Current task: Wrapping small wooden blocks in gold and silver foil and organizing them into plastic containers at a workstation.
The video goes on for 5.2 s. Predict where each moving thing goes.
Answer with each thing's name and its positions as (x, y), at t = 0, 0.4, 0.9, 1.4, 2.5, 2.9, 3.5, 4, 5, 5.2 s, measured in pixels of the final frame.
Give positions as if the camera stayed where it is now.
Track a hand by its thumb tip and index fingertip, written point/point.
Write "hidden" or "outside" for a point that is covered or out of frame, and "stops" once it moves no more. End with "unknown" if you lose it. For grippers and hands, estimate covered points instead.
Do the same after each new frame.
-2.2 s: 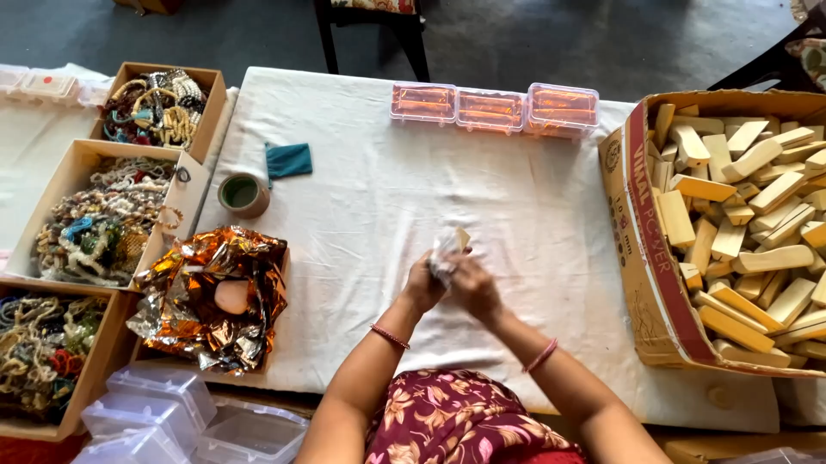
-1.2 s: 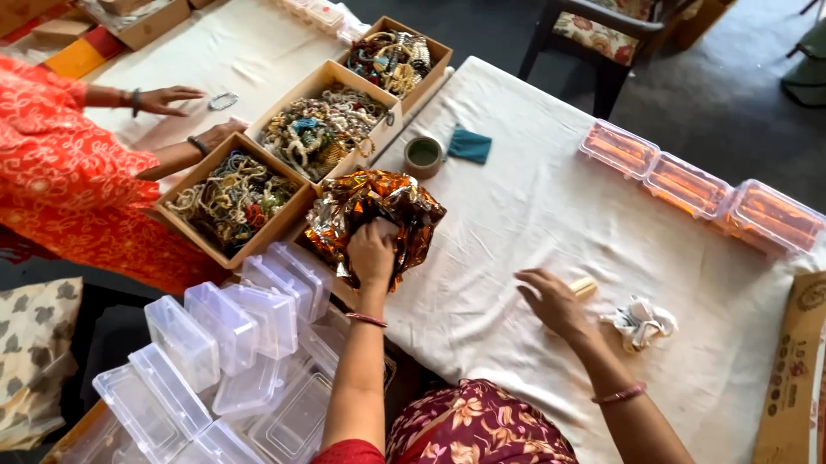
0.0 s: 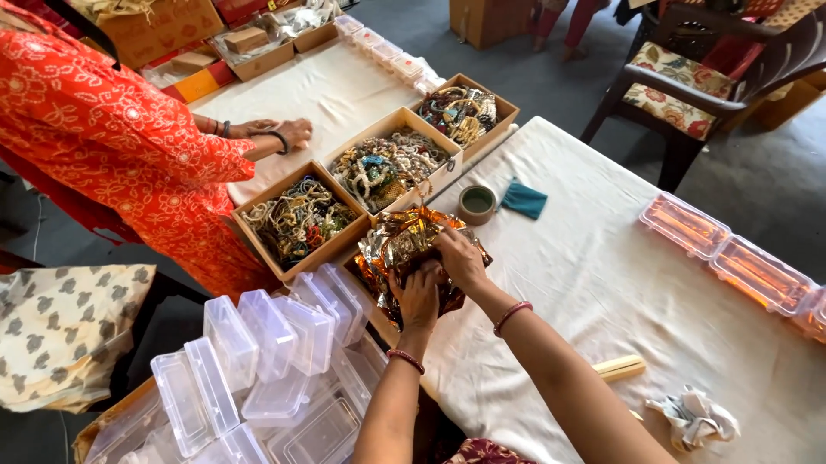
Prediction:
small stack of wooden blocks: (618, 370) (618, 370) (618, 370) (618, 370) (645, 383) (608, 396) (616, 405) (617, 406) (634, 415) (636, 417)
small wooden block: (625, 406) (625, 406) (625, 406) (624, 404) (622, 402) (600, 410) (613, 415) (615, 411) (628, 414) (623, 422)
gold and silver foil sheet: (416, 238) (481, 240) (572, 334) (566, 308) (576, 324) (576, 323) (594, 339) stops
left hand: (433, 280)/(436, 269) (444, 275)/(438, 266) (560, 309)/(559, 293) (560, 318)/(554, 303) (553, 351)/(571, 333) (556, 352)/(572, 333) (573, 363)/(589, 351) (580, 374)/(591, 350) stops
right hand: (440, 244)/(439, 243) (513, 253)/(515, 251) (600, 357)/(603, 353) (599, 399)/(613, 386) (646, 395)/(653, 384) (592, 426)/(612, 383) (607, 430)/(629, 403) (605, 428)/(608, 422) (609, 426)/(623, 423) (609, 432)/(616, 432)

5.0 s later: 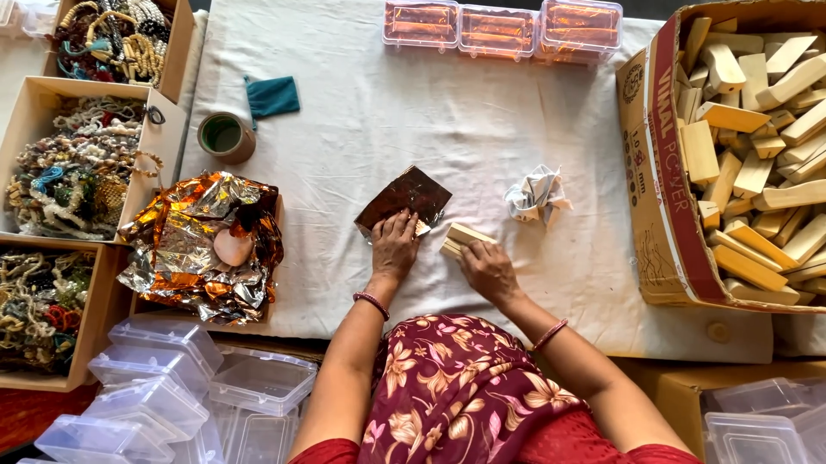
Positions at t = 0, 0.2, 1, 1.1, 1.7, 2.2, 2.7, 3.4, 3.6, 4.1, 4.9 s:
small stack of wooden blocks: (471, 236) (473, 236) (451, 250) (458, 258) (458, 258) (438, 220) (439, 235) hidden hidden hidden hidden
small wooden block: (454, 250) (455, 258) (454, 260) (461, 267) (461, 267) (438, 229) (440, 243) hidden hidden hidden hidden
gold and silver foil sheet: (404, 202) (405, 203) (416, 210) (431, 214) (430, 206) (436, 202) (444, 198) (441, 233) (439, 231) (443, 215) (432, 191)
left hand: (417, 238)/(414, 212) (418, 238)/(415, 213) (419, 235)/(423, 223) (429, 236)/(432, 224) (426, 195)/(424, 186) (445, 271)/(436, 206) (428, 255)/(440, 222) (426, 239)/(430, 225) (422, 238)/(426, 230) (429, 214)/(427, 207) (440, 217)/(432, 214)
right hand: (460, 259)/(467, 249) (463, 262)/(467, 258) (461, 270)/(459, 243) (458, 271)/(455, 245) (479, 278)/(474, 251) (435, 241)/(442, 215) (432, 249)/(441, 227) (464, 243)/(468, 227) (463, 239)/(470, 222) (469, 209)/(475, 208) (447, 232)/(443, 218)

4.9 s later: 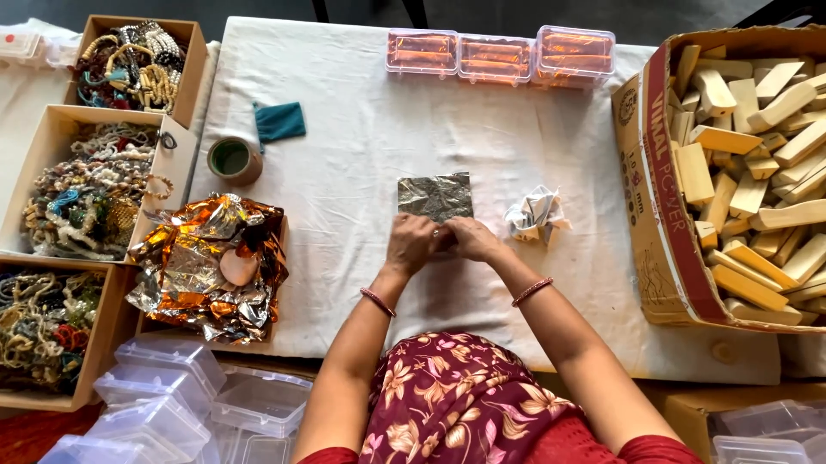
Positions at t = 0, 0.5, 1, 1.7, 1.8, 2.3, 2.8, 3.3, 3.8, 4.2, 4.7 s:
gold and silver foil sheet: (435, 206) (440, 209) (436, 208) (437, 205) (439, 207) (437, 211) (439, 221) (442, 222) (444, 224) (449, 227) (439, 225)
left hand: (443, 232)/(435, 229) (440, 249)/(440, 233) (416, 240)/(421, 234) (432, 249)/(435, 233) (434, 246)/(435, 231) (436, 244)/(432, 231) (423, 229)/(407, 224) (437, 238)/(431, 230) (434, 216)/(428, 219) (435, 217)/(432, 188) (430, 215)/(430, 213)
right hand: (450, 246)/(446, 233) (483, 241)/(486, 231) (453, 247)/(446, 234) (449, 248)/(447, 232) (449, 244)/(446, 232) (446, 257)/(440, 232) (449, 255)/(441, 228) (451, 244)/(450, 234) (447, 233)/(450, 217) (449, 231)/(453, 218) (450, 222)/(453, 219)

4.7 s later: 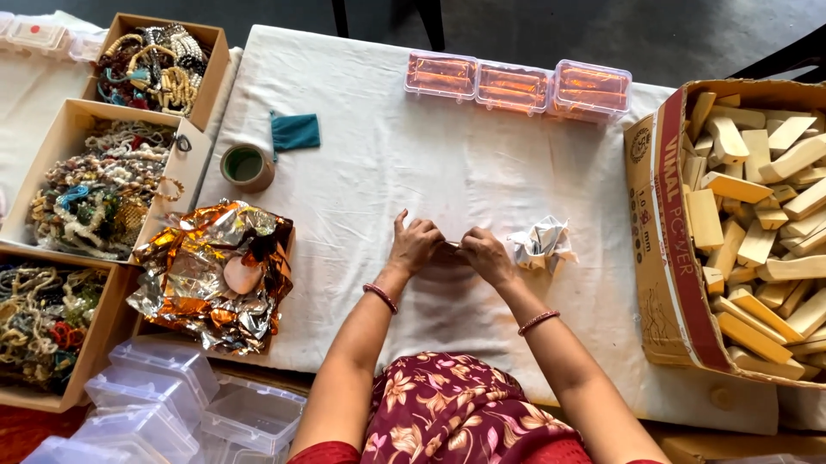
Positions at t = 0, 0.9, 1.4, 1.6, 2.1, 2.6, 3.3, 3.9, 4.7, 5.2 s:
gold and silver foil sheet: (448, 251) (446, 254) (442, 248) (442, 250) (449, 254) (468, 259) (508, 258) (463, 315) (436, 267) (434, 269)
clear hinged plastic container: hidden hidden (144, 388) (144, 388) (133, 385) (320, 297) (431, 275) stops
left hand: (439, 241)/(439, 239) (431, 263)/(430, 264) (154, 379)/(83, 390) (214, 365)/(156, 375) (161, 364)/(105, 381) (374, 317)/(324, 252) (418, 321)/(405, 252) (425, 311)/(391, 249) (421, 320)/(394, 255) (427, 279)/(395, 234)
right hand: (459, 250)/(462, 247) (461, 258)/(447, 242) (459, 252)/(447, 238) (458, 255)/(445, 241) (466, 258)/(453, 243) (474, 272)/(474, 248) (512, 265)/(511, 249) (477, 326)/(459, 307) (451, 272)/(434, 264) (453, 270)/(435, 261)

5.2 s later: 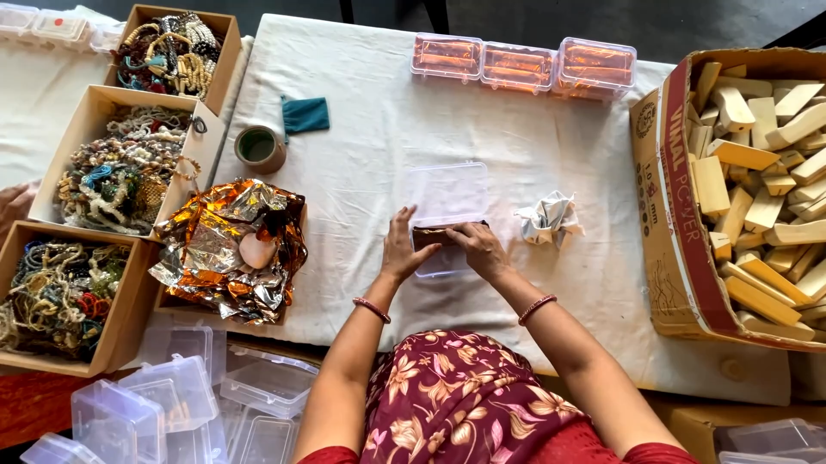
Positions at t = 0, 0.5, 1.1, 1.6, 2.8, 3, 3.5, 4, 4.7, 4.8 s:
gold and silver foil sheet: (447, 235) (448, 232) (442, 234) (449, 239) (445, 234) (445, 231) (452, 228) (490, 157) (499, 136) (499, 136)
clear hinged plastic container: (449, 240) (446, 238) (446, 238) (446, 238) (446, 238) (446, 238) (453, 237) (491, 160) (499, 137) (499, 137)
left hand: (440, 245)/(408, 202) (439, 251)/(442, 225) (435, 241)/(435, 229) (430, 240)/(437, 234) (431, 249)/(434, 227) (429, 244)/(433, 223) (423, 232)/(407, 214) (417, 247)/(404, 235) stops
right hand: (465, 237)/(447, 229) (463, 235)/(446, 229) (461, 236)/(448, 225) (468, 244)/(461, 234) (463, 242)/(456, 222) (466, 237)/(462, 226) (464, 275)/(463, 258) (493, 189)/(494, 187) (708, 163)/(751, 150) (724, 178)/(753, 167)

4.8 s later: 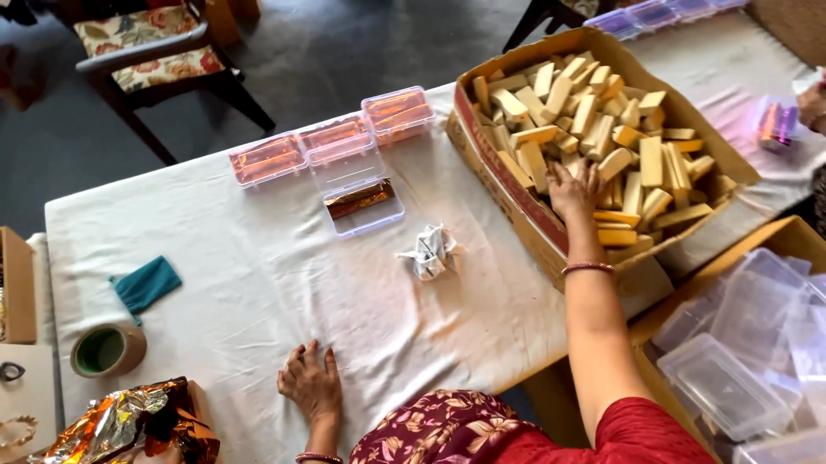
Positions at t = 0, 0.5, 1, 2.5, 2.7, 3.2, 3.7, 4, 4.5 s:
white wiping cloth: (430, 253) (430, 253) (430, 253) (419, 272) (389, 301) (350, 324) (357, 318) (380, 266) (351, 306)
small stack of wooden blocks: hidden hidden hidden (304, 442) (328, 439) (322, 438) (316, 438) stops
small wooden block: hidden hidden hidden (344, 332) (359, 330) (362, 308) (365, 287) (365, 287) (350, 327)
left hand: (331, 350)/(313, 342) (332, 354)/(316, 345) (334, 367)/(317, 351) (370, 342)/(347, 318) (368, 336)/(353, 312) (314, 324)/(352, 309) (324, 313)/(349, 310) (339, 313)/(352, 309) (337, 310)/(344, 307)
right hand: (550, 169)/(564, 152) (551, 203)/(563, 177) (564, 204)/(586, 176) (415, 294)/(409, 263) (399, 302)/(386, 296) (357, 335)/(346, 326) (353, 316)/(348, 313) (382, 264)/(379, 250) (351, 309)/(347, 297)

